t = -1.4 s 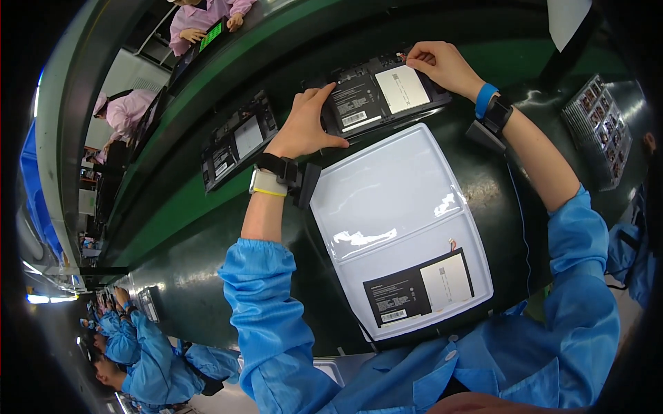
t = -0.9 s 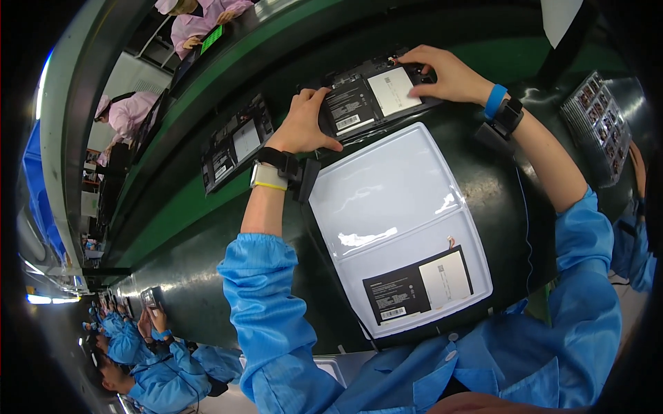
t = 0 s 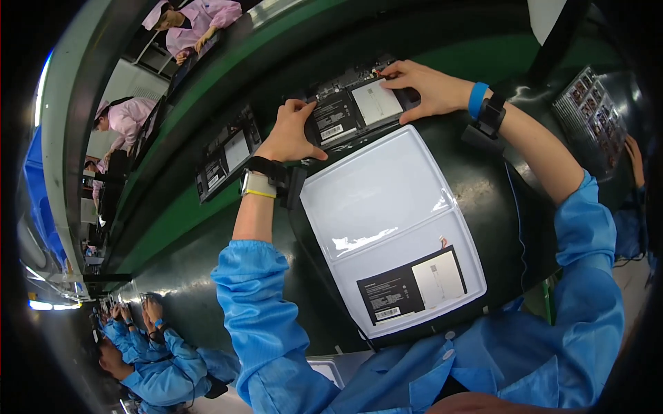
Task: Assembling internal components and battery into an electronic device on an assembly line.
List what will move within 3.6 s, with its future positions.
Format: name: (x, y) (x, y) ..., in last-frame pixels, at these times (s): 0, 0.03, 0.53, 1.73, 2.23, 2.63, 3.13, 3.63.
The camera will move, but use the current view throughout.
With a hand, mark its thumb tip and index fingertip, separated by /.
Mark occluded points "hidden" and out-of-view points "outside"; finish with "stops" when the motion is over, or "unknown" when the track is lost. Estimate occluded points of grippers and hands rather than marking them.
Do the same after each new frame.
open black tablet chassis with battery: (353, 108) (352, 108) (343, 109) (326, 95) (322, 100) stops
flat black battery with white label: (412, 287) (412, 287) (412, 287) (412, 287) (412, 287) (410, 288) (480, 124) (489, 130)
white plastic tray: (392, 232) (392, 232) (392, 232) (392, 232) (392, 232) (392, 232) (392, 232) (405, 242)
left hand: (322, 158)/(314, 102) (321, 158)/(314, 104) (355, 140)/(333, 104) (324, 128)/(297, 101) (372, 172)/(365, 137) (370, 167)/(364, 141) (369, 160)/(367, 139) (351, 168)/(344, 156)
right hand: (404, 119)/(385, 85) (403, 120)/(385, 87) (369, 131)/(358, 96) (363, 110)/(353, 81) (445, 275)/(450, 237) (448, 283)/(446, 252) (510, 104)/(503, 98) (468, 147)/(458, 119)

